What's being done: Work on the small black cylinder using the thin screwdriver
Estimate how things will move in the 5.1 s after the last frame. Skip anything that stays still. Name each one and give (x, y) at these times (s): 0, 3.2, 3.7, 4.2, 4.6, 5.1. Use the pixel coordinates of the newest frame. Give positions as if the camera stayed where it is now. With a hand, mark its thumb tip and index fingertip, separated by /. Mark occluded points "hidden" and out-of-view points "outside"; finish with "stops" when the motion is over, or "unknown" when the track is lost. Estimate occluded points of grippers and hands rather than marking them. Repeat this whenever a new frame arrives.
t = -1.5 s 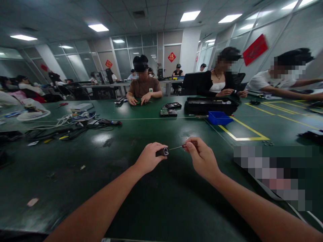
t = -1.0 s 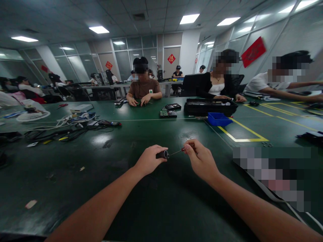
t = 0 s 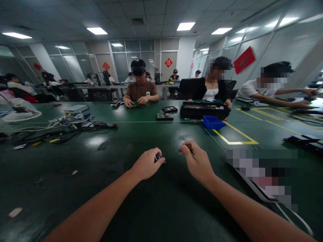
small black cylinder: (157, 157) (11, 178) (113, 145) (152, 148) (155, 154) (157, 156)
thin red-handled screwdriver: (180, 150) (177, 152) (177, 151) (176, 157) (174, 152) (174, 153)
left hand: (164, 159)/(162, 157) (24, 168)/(24, 165) (114, 143)/(117, 137) (154, 154)/(155, 145) (157, 159)/(161, 148) (160, 161)/(163, 150)
right hand: (183, 146)/(180, 148) (180, 148)/(177, 150) (180, 147)/(177, 149) (178, 150)/(176, 154) (178, 151)/(175, 149) (178, 149)/(175, 151)

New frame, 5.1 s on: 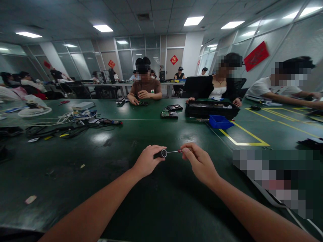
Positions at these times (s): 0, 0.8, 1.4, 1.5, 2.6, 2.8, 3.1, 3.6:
small black cylinder: (161, 154) (162, 153) (161, 152) (161, 152) (163, 156) (163, 154) (156, 143) (162, 165)
small round cylinder insert: (164, 153) (165, 152) (164, 151) (164, 152) (168, 157) (167, 160) (165, 164) (166, 164)
left hand: (164, 158)/(168, 148) (164, 157)/(168, 148) (163, 157)/(167, 147) (164, 157)/(167, 147) (165, 161)/(170, 151) (165, 158)/(169, 147) (159, 147)/(161, 139) (169, 167)/(168, 163)

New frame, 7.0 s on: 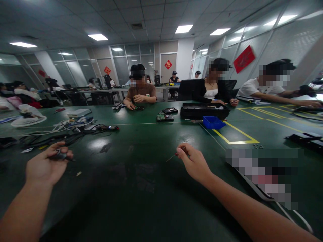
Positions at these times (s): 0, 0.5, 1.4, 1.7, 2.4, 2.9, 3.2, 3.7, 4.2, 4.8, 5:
small black cylinder: (60, 156) (133, 146) (154, 154) (156, 155) (155, 155) (155, 155) (155, 155) (156, 156) stops
thin red-handled screwdriver: (177, 154) (177, 153) (175, 151) (174, 151) (172, 154) (167, 163) (168, 163) (173, 154) (174, 155) (174, 152) (177, 151)
left hand: (60, 153)/(63, 146) (135, 145)/(140, 139) (156, 158)/(159, 149) (159, 161)/(162, 151) (158, 159)/(161, 150) (158, 159)/(160, 150) stops
right hand: (178, 149)/(176, 151) (179, 148)/(177, 150) (179, 149)/(175, 147) (177, 150)/(174, 148) (176, 154)/(172, 151) (170, 174)/(163, 165) (170, 173)/(163, 166) (176, 154)/(171, 154) (178, 150)/(172, 151) (176, 150)/(176, 149) (180, 144)/(179, 148)

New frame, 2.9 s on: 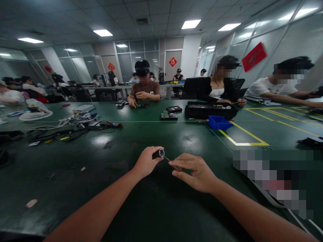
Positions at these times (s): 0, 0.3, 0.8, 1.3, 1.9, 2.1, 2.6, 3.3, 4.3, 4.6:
thin red-handled screwdriver: (172, 162) (173, 162) (178, 153) (179, 155) (179, 151) (182, 150) (180, 152) stops
right hand: (174, 173)/(167, 165) (175, 172)/(168, 165) (181, 154)/(176, 153) (183, 150)/(176, 150) (182, 149)/(181, 148) (186, 143)/(184, 148) (182, 149)/(180, 149) (183, 147)/(181, 148) stops

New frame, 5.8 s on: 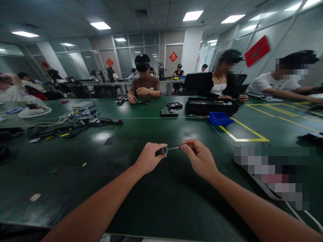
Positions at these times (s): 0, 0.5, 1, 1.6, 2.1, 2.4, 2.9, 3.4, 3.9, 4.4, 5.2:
left hand: (165, 155)/(168, 146) (166, 157)/(169, 147) (164, 152)/(168, 144) (165, 155)/(168, 145) (166, 155)/(168, 146) (165, 155)/(168, 145) (165, 156)/(168, 147) (165, 155)/(167, 146) (159, 150)/(163, 141) (164, 153)/(166, 144) (165, 155)/(167, 146)
right hand: (183, 145)/(182, 146) (186, 144)/(181, 143) (188, 139)/(185, 142) (186, 140)/(184, 143) (184, 141)/(184, 145) (181, 146)/(185, 150) (182, 144)/(179, 148) (184, 145)/(181, 145) (186, 140)/(183, 145) (185, 141)/(181, 145) (183, 146)/(179, 149)

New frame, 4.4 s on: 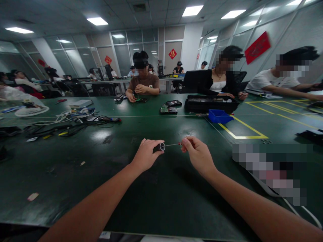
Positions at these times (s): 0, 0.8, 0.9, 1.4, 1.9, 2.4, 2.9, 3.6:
small round cylinder insert: (162, 147) (163, 148) (163, 148) (161, 146) (163, 147) (163, 148) (166, 154) hidden

